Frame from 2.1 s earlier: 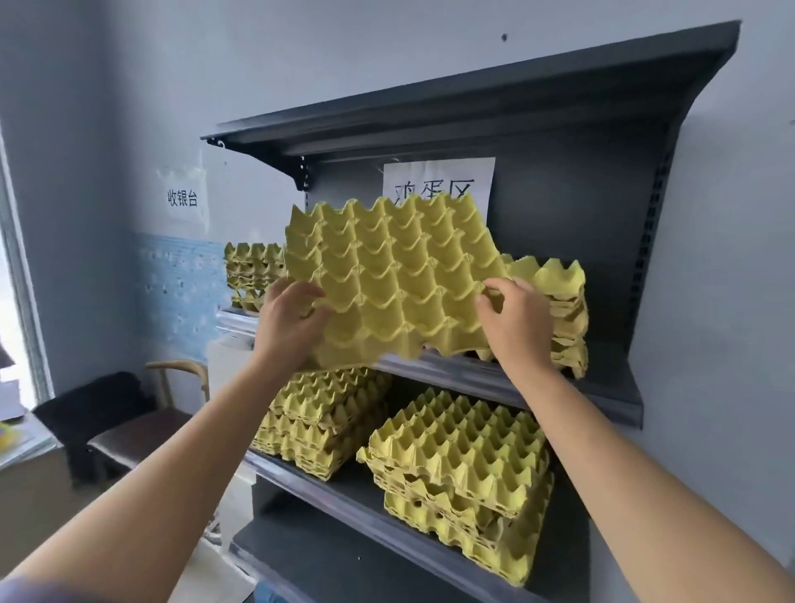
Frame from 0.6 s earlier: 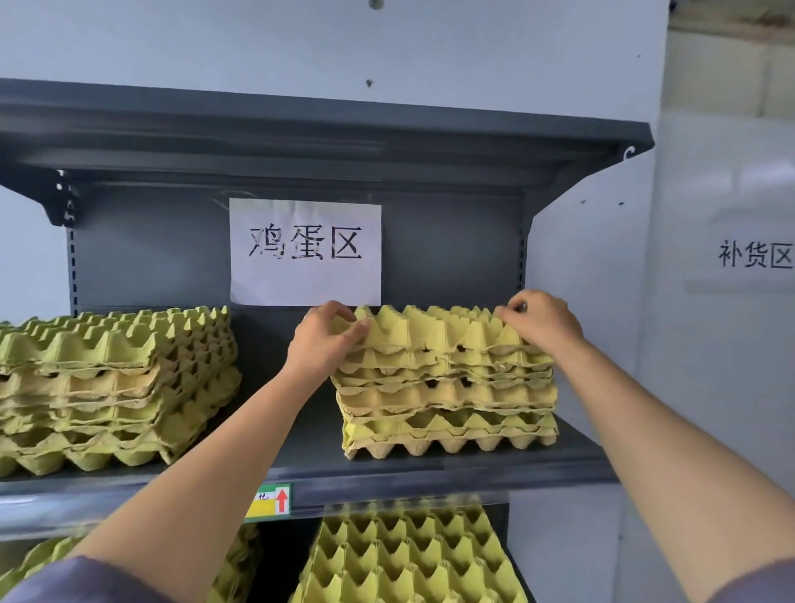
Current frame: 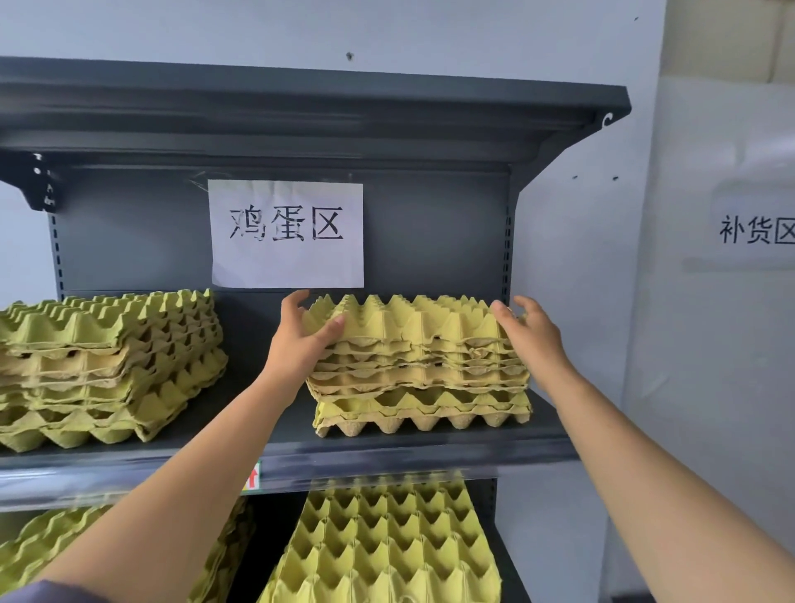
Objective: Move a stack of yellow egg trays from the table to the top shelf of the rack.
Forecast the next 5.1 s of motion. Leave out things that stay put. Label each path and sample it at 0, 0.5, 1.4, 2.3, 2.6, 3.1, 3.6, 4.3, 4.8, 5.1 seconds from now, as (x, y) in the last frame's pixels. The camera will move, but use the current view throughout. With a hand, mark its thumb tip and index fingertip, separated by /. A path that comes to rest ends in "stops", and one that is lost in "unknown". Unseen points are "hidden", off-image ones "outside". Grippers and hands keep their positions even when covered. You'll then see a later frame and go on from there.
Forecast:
yellow egg tray: (407, 318) (418, 321) (422, 304) (429, 326) (427, 325) (451, 313) (441, 332) (418, 330) (403, 327) (406, 313)
stack of yellow and tan egg trays: (417, 358) (417, 355) (421, 338) (429, 356) (422, 356) (447, 344) (436, 364) (429, 360) (422, 358) (424, 345)
left hand: (344, 312)/(306, 289) (349, 316)/(330, 309) (349, 320)/(324, 300) (348, 337)/(325, 328) (323, 305)/(338, 336) (354, 307)/(354, 304) (349, 327)/(344, 335) (350, 317)/(338, 333) (349, 317)/(339, 337) (329, 308)/(323, 328)
right hand: (496, 300)/(512, 294) (522, 315)/(512, 308) (515, 309)/(511, 314) (529, 333)/(520, 342) (528, 329)/(520, 350) (559, 318)/(549, 329) (549, 330)/(533, 352) (420, 320)/(457, 363) (415, 339)/(466, 360) (435, 324)/(479, 346)

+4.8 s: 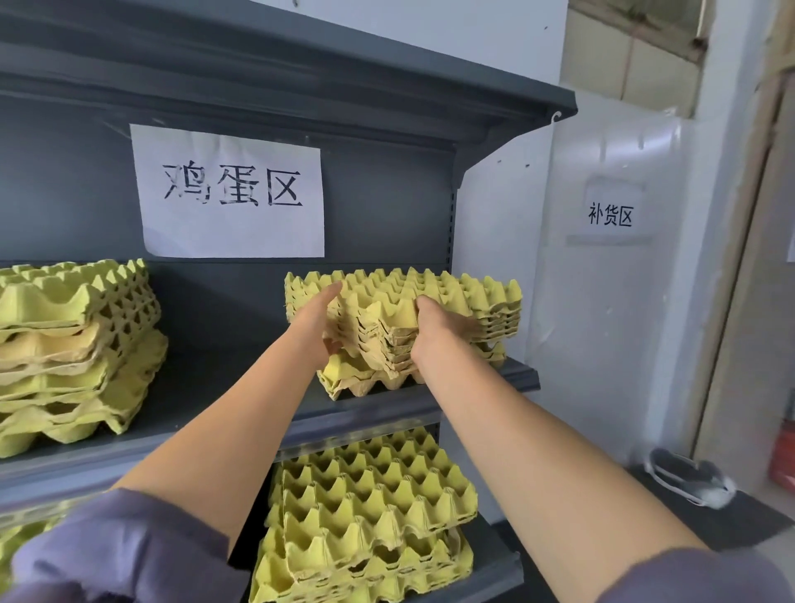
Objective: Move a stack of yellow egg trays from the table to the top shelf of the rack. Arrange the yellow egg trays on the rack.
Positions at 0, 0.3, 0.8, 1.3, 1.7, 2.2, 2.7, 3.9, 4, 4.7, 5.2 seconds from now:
yellow egg tray: (400, 290) (404, 277) (405, 261) (379, 273) (363, 281) (367, 295) (367, 302) (407, 300) stops
stack of yellow and tan egg trays: (400, 321) (403, 308) (410, 295) (404, 305) (398, 311) (403, 323) (404, 330) (352, 332) stops
stack of yellow and tan egg trays: (60, 333) (60, 333) (60, 333) (60, 333) (60, 333) (60, 333) (60, 333) (60, 333) (60, 333) (60, 333) outside
left hand: (346, 283)/(324, 304) (322, 275)/(304, 296) (313, 241)/(313, 268) (332, 277)/(327, 293) (343, 290)/(321, 306) (370, 301)/(327, 318) (350, 312)/(328, 313) (148, 356)/(136, 330) (54, 370)/(45, 339) outside outside
right hand: (413, 300)/(451, 317) (433, 286)/(462, 304) (483, 282)/(462, 291) (478, 281)/(467, 290) (468, 286)/(455, 291) (467, 300)/(461, 309) (482, 293)/(473, 294) (293, 324)/(286, 315) (233, 330)/(225, 322) outside outside

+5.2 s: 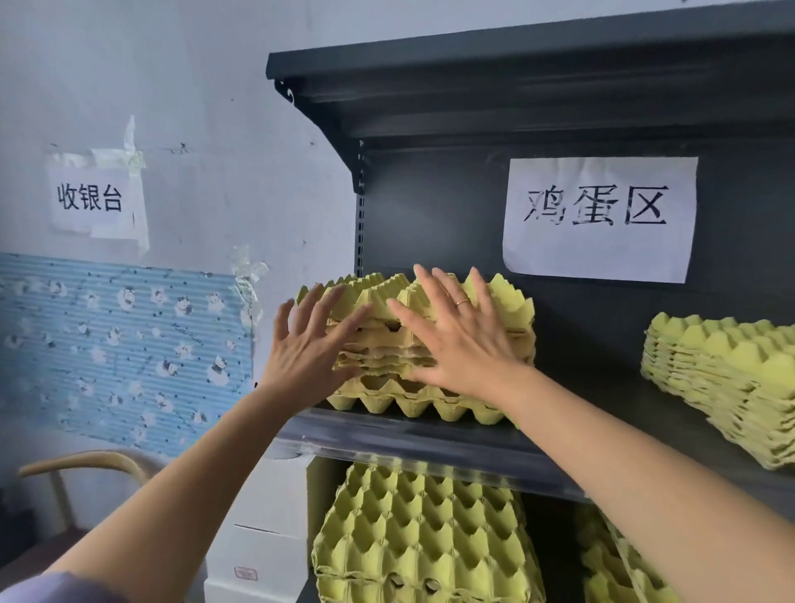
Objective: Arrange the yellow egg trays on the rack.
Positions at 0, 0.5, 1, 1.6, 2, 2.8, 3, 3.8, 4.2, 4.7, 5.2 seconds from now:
left hand: (359, 378)/(363, 302) (359, 361)/(353, 291) (352, 355)/(348, 315) (333, 299)/(309, 288) (333, 292)/(308, 281) (317, 305)/(318, 298) (321, 307)/(328, 334) (318, 304)/(316, 318) (289, 296)/(339, 319) (311, 302)/(338, 339) (323, 313)/(343, 339)
right hand: (406, 372)/(388, 292) (421, 363)/(400, 292) (403, 389)/(392, 306) (497, 315)/(498, 313) (506, 306)/(502, 304) (506, 307)/(513, 291) (492, 320)/(497, 335) (498, 312)/(502, 318) (505, 309)/(501, 319) (515, 322)/(541, 330) (401, 309)/(436, 357)

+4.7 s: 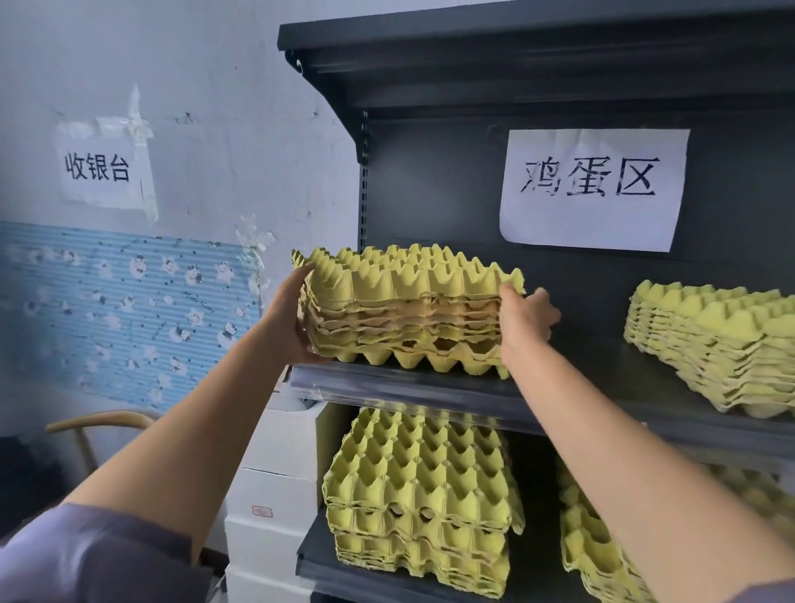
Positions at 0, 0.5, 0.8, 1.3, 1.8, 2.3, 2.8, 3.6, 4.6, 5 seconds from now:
stack of yellow and tan egg trays: (407, 301) (410, 301) (408, 285) (401, 247) (402, 290) (412, 281) (422, 300) stops
left hand: (322, 261)/(345, 298) (332, 272)/(351, 294) (328, 275)/(343, 285) (433, 261)/(358, 254) (337, 285)/(323, 285) (345, 266)/(311, 267) (362, 298)/(329, 296) (357, 302)/(325, 302) (359, 315)/(342, 286) (379, 416)/(376, 391)
right hand: (506, 284)/(530, 291) (402, 267)/(434, 315) (383, 282)/(443, 304) (443, 248)/(461, 267) (471, 268)/(471, 284) (482, 276)/(486, 276) (485, 286)/(486, 284) (490, 286)/(495, 289) (509, 317)/(527, 294) (493, 440)/(490, 418)

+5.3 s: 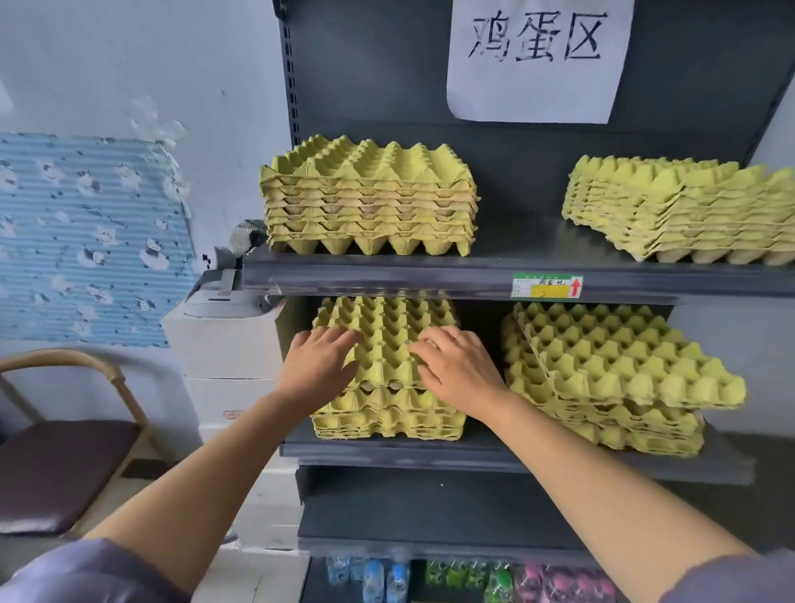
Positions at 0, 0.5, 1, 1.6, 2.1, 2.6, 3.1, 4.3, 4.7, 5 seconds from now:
left hand: (361, 357)/(362, 333) (355, 384)/(366, 343) (342, 385)/(351, 351) (345, 380)/(357, 343) (353, 380)/(360, 349) (351, 388)/(363, 353) (370, 395)/(369, 361) (394, 363)/(398, 339) (381, 359)/(388, 333) (370, 359)/(388, 339)
right hand: (425, 370)/(416, 352) (408, 388)/(401, 348) (407, 367)/(399, 335) (418, 363)/(411, 332) (405, 383)/(397, 352) (408, 389)/(399, 353) (461, 362)/(471, 352) (462, 331)/(460, 353) (438, 345)/(439, 333) (448, 361)/(451, 339)

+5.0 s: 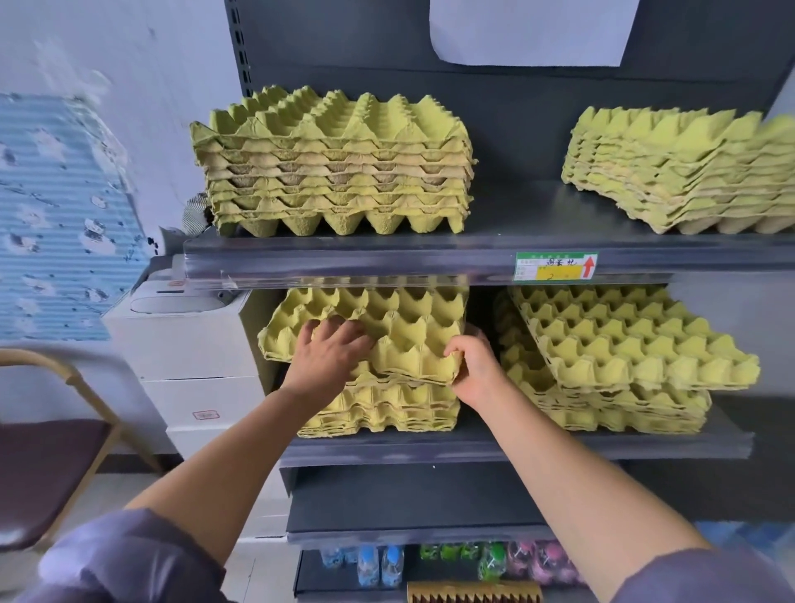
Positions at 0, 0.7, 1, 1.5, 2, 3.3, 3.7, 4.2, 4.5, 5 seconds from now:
yellow egg tray: (370, 326) (368, 342) (385, 325) (379, 321) (381, 324) (379, 329) (365, 328) (370, 328) (374, 331) (393, 342)
small stack of yellow egg trays: (373, 361) (373, 361) (373, 361) (373, 361) (373, 361) (377, 347) (364, 344) (368, 345) (372, 350) (392, 366)
left hand: (351, 356)/(371, 331) (338, 361)/(301, 348) (348, 373)/(323, 354) (315, 354)/(304, 328) (363, 359)/(365, 341) (315, 366)/(317, 368) (302, 357)/(301, 356) (306, 364)/(299, 354) (289, 362)/(298, 342) (302, 356)/(282, 349)
right hand: (442, 355)/(443, 328) (394, 384)/(391, 387) (358, 372)/(361, 374) (351, 360)/(353, 365) (410, 357)/(405, 362) (452, 347)/(454, 349) (434, 344)/(434, 348) (433, 354)/(441, 349) (455, 327)/(447, 347) (449, 374)/(456, 375)

